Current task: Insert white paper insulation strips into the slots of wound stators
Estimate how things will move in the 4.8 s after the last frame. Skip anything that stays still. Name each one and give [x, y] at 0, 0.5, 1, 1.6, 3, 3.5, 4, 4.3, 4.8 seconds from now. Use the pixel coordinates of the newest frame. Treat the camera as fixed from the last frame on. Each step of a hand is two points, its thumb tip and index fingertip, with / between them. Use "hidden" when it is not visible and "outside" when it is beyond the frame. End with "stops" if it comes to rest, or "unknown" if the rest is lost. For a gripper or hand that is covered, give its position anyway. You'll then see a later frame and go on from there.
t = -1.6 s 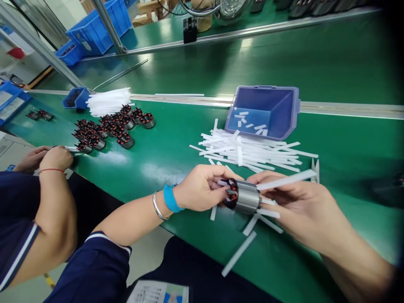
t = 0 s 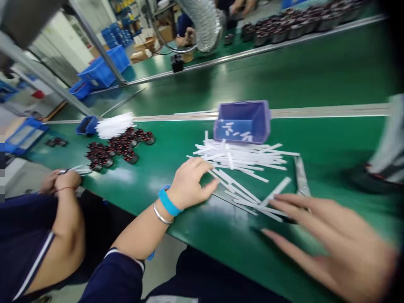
wound stator: [148, 138] [150, 139] [231, 174] [239, 192] [211, 175] [237, 192] [240, 197] [236, 198] [237, 202]
white paper strip: hidden [220, 201] [263, 186] [269, 199] [239, 191] [267, 220] [264, 221] [263, 220] [267, 223]
white paper strip: hidden hidden hidden hidden [249, 183] [254, 188] [267, 201] [263, 200] [260, 202]
left hand: [217, 179]/[213, 171] [152, 145]/[151, 141] [227, 165]/[226, 156] [236, 195]/[241, 182] [220, 177]/[216, 165] [229, 195]/[243, 184] [233, 203]/[242, 185] [230, 201]/[242, 187] [233, 204]/[243, 197]
right hand: [273, 223]/[270, 205] [227, 200]/[227, 205] [258, 184]/[256, 185] [246, 191]/[252, 196] [251, 185]/[246, 185] [252, 194]/[246, 195] [237, 201]/[251, 196] [237, 198]/[246, 198] [241, 199]/[246, 204]

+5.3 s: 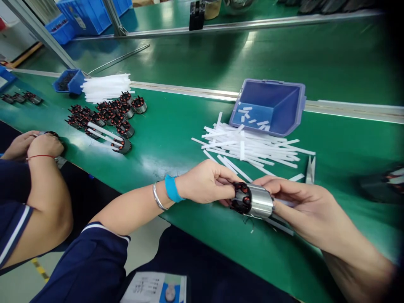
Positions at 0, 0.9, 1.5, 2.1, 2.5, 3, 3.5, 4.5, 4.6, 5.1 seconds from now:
wound stator: [254, 201] [235, 185] [257, 197] [254, 200] [204, 139] [226, 180] [254, 190] [252, 202] [249, 200] [232, 184]
white paper strip: [279, 226] [283, 225] [288, 230] [294, 235] [280, 229] [263, 222] hidden hidden hidden hidden
white paper strip: [284, 203] [286, 209] hidden hidden hidden [271, 217] hidden hidden hidden hidden
white paper strip: hidden [279, 191] [288, 204] [280, 202] [279, 204] [278, 206] hidden hidden hidden hidden
white paper strip: hidden hidden hidden hidden hidden [300, 171] [290, 199] [288, 202] [289, 205] [285, 192]
left hand: [233, 195]/[251, 195] [239, 193]/[254, 179] [255, 197]/[256, 185] [242, 203]/[242, 191] [220, 147]/[210, 133] [235, 185]/[240, 170] [250, 197]/[254, 176] [250, 198]/[243, 192] [253, 196]/[240, 193] [243, 180]/[242, 173]
right hand: [255, 196]/[259, 202] [301, 202]/[298, 201] [255, 196]/[265, 192] [261, 195]/[273, 209] [213, 186]/[209, 175] [302, 178]/[311, 179] [253, 192]/[267, 193] [257, 200]/[263, 201] [260, 202]/[267, 207] [248, 141]/[246, 136]

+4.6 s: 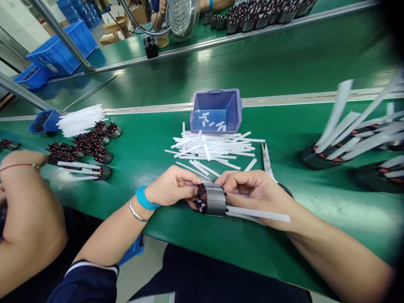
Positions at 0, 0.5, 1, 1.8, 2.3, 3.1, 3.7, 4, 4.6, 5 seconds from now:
wound stator: [211, 199] [192, 189] [196, 181] [216, 192] [215, 193] [214, 207] [169, 162] [177, 167] [184, 166] [172, 156]
white paper strip: [239, 196] [230, 186] hidden hidden hidden hidden hidden hidden hidden hidden
white paper strip: hidden hidden [228, 167] [239, 189] [233, 193] [241, 207] hidden hidden hidden hidden
white paper strip: hidden hidden hidden hidden hidden hidden hidden [216, 165] [225, 161] hidden
left hand: [209, 196]/[207, 195] [195, 184]/[200, 177] [205, 188]/[196, 146] [209, 194]/[216, 179] [206, 193]/[211, 188] [205, 207]/[208, 200] [173, 157]/[176, 153] [180, 162]/[188, 147] [184, 162]/[190, 154] [175, 154]/[174, 147]
right hand: [216, 200]/[227, 202] [207, 146]/[205, 142] [239, 170]/[235, 168] [223, 189]/[227, 188] [218, 191]/[218, 191] [221, 202]/[231, 206] [203, 152]/[202, 156] [228, 166]/[215, 161] [232, 166]/[225, 161] [232, 171]/[220, 168]

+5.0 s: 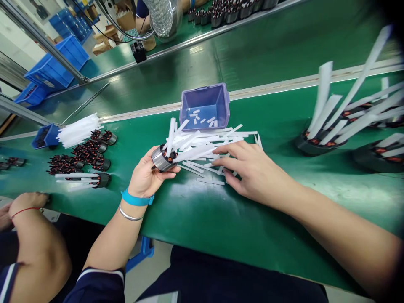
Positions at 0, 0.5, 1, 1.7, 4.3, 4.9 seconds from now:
wound stator: [163, 158] [176, 170] [191, 179] [224, 186] hidden hidden
white paper strip: hidden [243, 148] [226, 185] [229, 177] hidden hidden
left hand: [166, 155]/[166, 149] [182, 170]/[180, 157] [196, 186]/[201, 169] [207, 188]/[213, 174] [117, 182]/[95, 181] [115, 178]/[109, 176]
right hand: [225, 167]/[214, 165] [232, 144]/[228, 136] [221, 184]/[219, 176] [211, 188]/[221, 182] [232, 186]/[225, 192] unknown

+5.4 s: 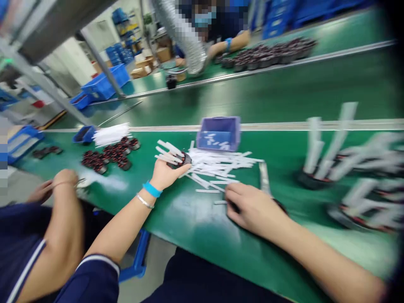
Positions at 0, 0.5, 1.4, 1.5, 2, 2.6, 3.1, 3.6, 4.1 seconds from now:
wound stator with paper strips: [181, 161] [322, 184] hidden hidden hidden [316, 193] stops
wound stator: [124, 164] [124, 164] [133, 170] [136, 169] [219, 179] [233, 201] [228, 202] [233, 203] [227, 200]
white paper strip: [220, 203] [224, 203] [231, 204] [231, 204] [254, 191] [251, 198] [240, 199] [220, 203] [216, 200]
left hand: [191, 167]/[185, 160] [326, 208]/[319, 182] [138, 169]/[131, 167] [141, 170]/[131, 163] [215, 174]/[219, 177] [232, 204]/[234, 194] [224, 206]/[221, 199] [222, 204]/[232, 199] [223, 203]/[231, 194]
right hand: [229, 203]/[227, 206] [233, 212]/[222, 201] [228, 202]/[231, 206] [227, 202]/[229, 207] [242, 189]/[242, 192] [231, 203]/[243, 201] [227, 201]/[238, 208] [231, 201]/[247, 213] [229, 203]/[253, 214]

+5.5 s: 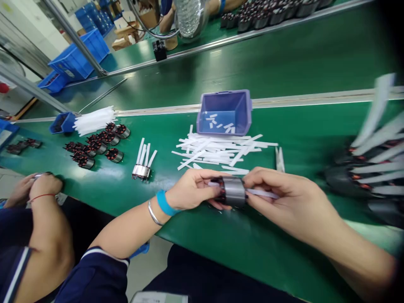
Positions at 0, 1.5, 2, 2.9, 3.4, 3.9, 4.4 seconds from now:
wound stator: [230, 191] [227, 216] [232, 194] [236, 214] [246, 241] [223, 201] [231, 194]
white paper strip: hidden [272, 258] [269, 248] [266, 234] [273, 281] [268, 251] [281, 226]
long white paper strip: [262, 194] [315, 263] [308, 240] [293, 253] [286, 277] [308, 269] [324, 261]
white paper strip: hidden hidden [270, 193] [253, 208] [284, 248] [272, 219] hidden
white paper strip: hidden hidden hidden hidden [211, 186] [245, 170] [272, 194]
left hand: [229, 197]/[235, 179] [232, 224]/[235, 204] [226, 203]/[240, 179] [234, 211]/[235, 204] [237, 232]/[256, 226] [230, 199]/[232, 184] [228, 203]/[238, 180]
right hand: [243, 190]/[246, 196] [211, 156]/[207, 158] [248, 193]/[248, 195] [237, 202]/[259, 218] [203, 169]/[204, 168] [266, 179]/[264, 178] [246, 190]/[251, 196]

